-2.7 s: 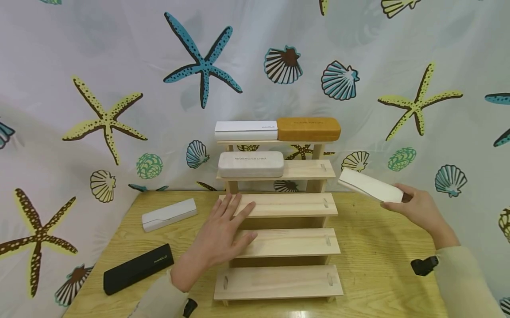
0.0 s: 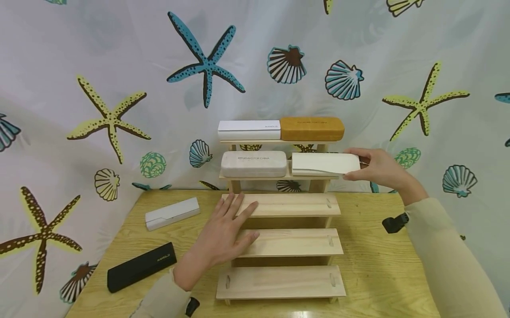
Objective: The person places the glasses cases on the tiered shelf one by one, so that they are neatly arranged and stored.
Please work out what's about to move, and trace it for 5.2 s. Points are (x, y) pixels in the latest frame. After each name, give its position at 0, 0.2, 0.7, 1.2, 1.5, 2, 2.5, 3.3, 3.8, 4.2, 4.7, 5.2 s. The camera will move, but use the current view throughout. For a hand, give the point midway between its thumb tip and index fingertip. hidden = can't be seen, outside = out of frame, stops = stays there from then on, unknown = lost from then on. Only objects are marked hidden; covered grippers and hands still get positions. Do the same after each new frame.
cream glasses case with wavy flap: (326, 163) (324, 164) (319, 164) (316, 165) stops
right hand: (321, 163) (319, 163) (314, 164) (310, 165) (309, 165) (309, 164) (324, 160) (317, 206) (297, 240) (293, 246) stops

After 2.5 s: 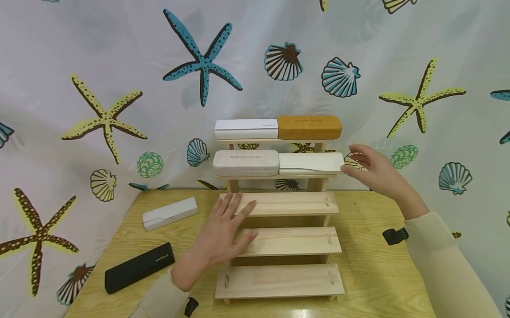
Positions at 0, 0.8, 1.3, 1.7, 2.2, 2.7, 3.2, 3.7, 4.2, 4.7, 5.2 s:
black glasses case: (139, 268) (139, 268) (139, 268) (139, 268) (139, 268) (140, 267) (140, 266) (146, 257) (168, 232) (207, 218) (247, 208)
right hand: (322, 158) (315, 204) (295, 238) (291, 245) stops

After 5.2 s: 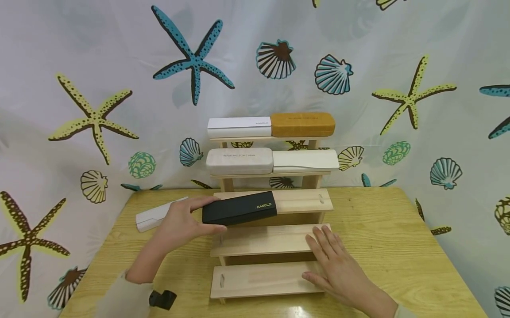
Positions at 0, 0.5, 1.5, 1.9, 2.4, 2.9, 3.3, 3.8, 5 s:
black glasses case: (239, 208) (271, 203) (301, 198) stops
left hand: (213, 207) (242, 201) (270, 195) (272, 193) (272, 193) (271, 193) (252, 190) (191, 194) (147, 214)

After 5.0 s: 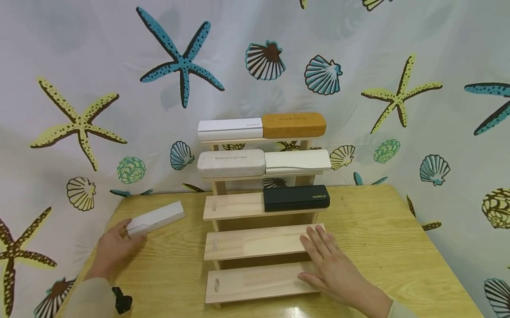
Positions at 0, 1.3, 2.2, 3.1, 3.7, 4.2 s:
white glasses case with angled flap: (155, 219) (158, 222) (150, 211) (185, 208) (204, 205) (215, 203)
left hand: (138, 219) (146, 225) (132, 215) (162, 209) (180, 204) (190, 202)

